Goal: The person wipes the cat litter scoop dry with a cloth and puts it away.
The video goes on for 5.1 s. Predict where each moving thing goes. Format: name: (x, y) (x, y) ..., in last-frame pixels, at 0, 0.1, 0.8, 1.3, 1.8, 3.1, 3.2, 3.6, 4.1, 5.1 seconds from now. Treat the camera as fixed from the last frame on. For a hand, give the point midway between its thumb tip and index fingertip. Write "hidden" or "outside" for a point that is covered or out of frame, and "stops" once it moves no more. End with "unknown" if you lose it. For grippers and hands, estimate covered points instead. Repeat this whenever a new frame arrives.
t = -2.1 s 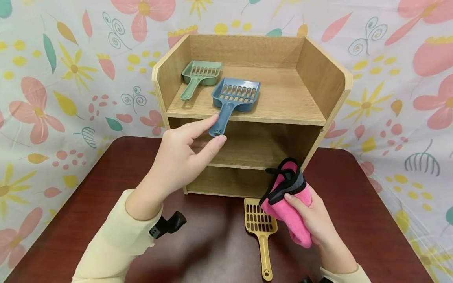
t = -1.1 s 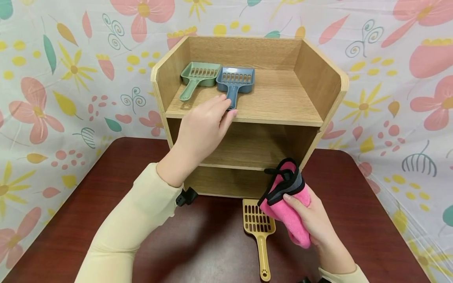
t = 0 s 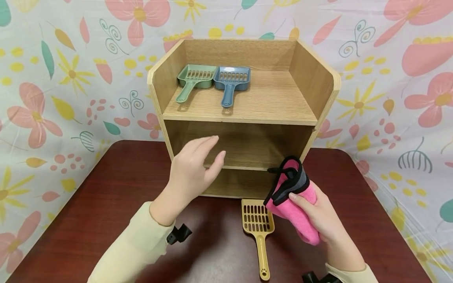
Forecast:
yellow litter scoop: (259, 228) (259, 228) (259, 228) (259, 228) (259, 228) (248, 223) (245, 223) (238, 221) (239, 219) (245, 222)
pink cloth with black trim: (292, 201) (294, 201) (297, 208) (293, 209) (292, 208) (294, 208) (294, 208) (294, 209) (283, 208) (268, 216)
left hand: (228, 145) (228, 152) (240, 194) (242, 217) (256, 236) (256, 235) (250, 233) (235, 236) (231, 225) (238, 219)
right hand: (298, 188) (298, 190) (296, 196) (290, 197) (288, 196) (292, 195) (292, 195) (293, 195) (286, 194) (264, 207)

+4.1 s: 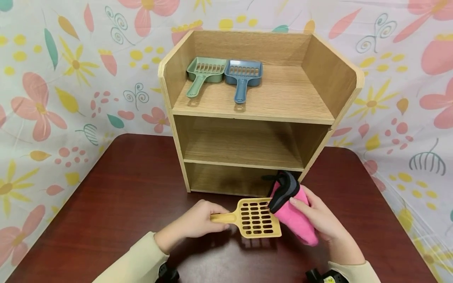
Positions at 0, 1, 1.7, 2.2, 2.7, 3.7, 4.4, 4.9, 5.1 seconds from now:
yellow litter scoop: (247, 218) (254, 221) (247, 218) (247, 219) (247, 220) (245, 198) (250, 203) (248, 205) (251, 208)
pink cloth with black trim: (292, 208) (277, 216) (276, 216) (268, 214) (269, 216) (276, 214) (280, 211) stops
left hand: (238, 224) (247, 218) (240, 216) (241, 215) (242, 218) (239, 200) (243, 203) (243, 207) (245, 209)
right hand: (295, 194) (272, 206) (276, 208) (269, 206) (269, 208) (280, 199) (285, 195) stops

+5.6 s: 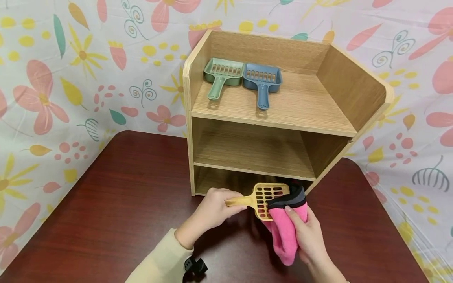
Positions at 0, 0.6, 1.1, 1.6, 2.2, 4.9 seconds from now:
yellow litter scoop: (260, 201) (269, 200) (267, 204) (269, 200) (268, 203) (279, 228)
pink cloth with black trim: (287, 221) (279, 221) (295, 214) (283, 218) (293, 213) (308, 228)
left hand: (253, 204) (265, 215) (261, 212) (264, 212) (261, 212) (262, 225)
right hand: (295, 203) (288, 205) (309, 200) (295, 202) (306, 198) (308, 207)

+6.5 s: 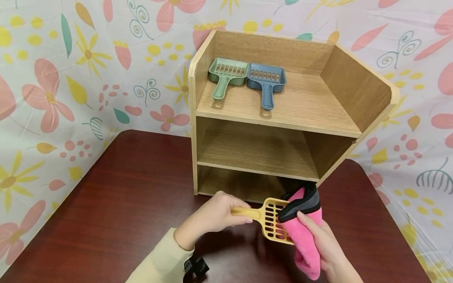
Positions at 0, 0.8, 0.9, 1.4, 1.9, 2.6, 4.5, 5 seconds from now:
yellow litter scoop: (270, 218) (260, 219) (257, 217) (253, 219) (263, 221) (259, 220) (270, 216) (278, 223)
pink cloth with black trim: (302, 225) (284, 221) (279, 216) (277, 216) (289, 220) (284, 219) (303, 227) (305, 224)
left hand: (259, 218) (256, 220) (255, 220) (259, 222) (260, 222) (262, 222) (261, 219) (266, 224)
right hand: (305, 213) (290, 215) (281, 216) (276, 221) (290, 221) (282, 220) (311, 213) unknown

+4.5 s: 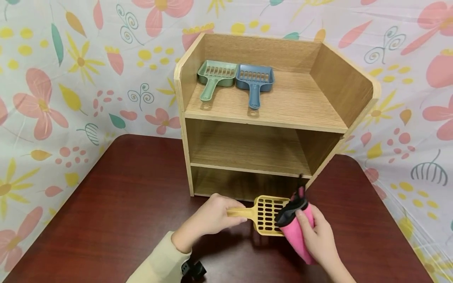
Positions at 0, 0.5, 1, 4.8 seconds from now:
yellow litter scoop: (263, 215) (270, 221) (266, 218) (297, 94)
left hand: (254, 218) (259, 222) (254, 218) (322, 125)

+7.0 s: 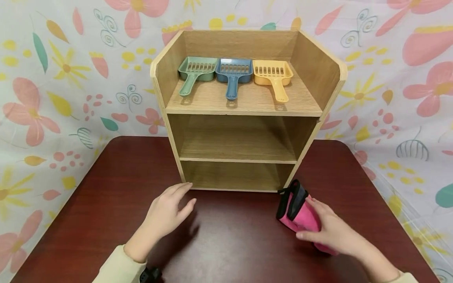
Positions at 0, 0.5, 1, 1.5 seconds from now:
pink cloth with black trim: (302, 215) (315, 213) (312, 209) hidden
left hand: (201, 192) (187, 191) (185, 190) (178, 189)
right hand: (310, 212) (336, 200) (322, 214) unknown

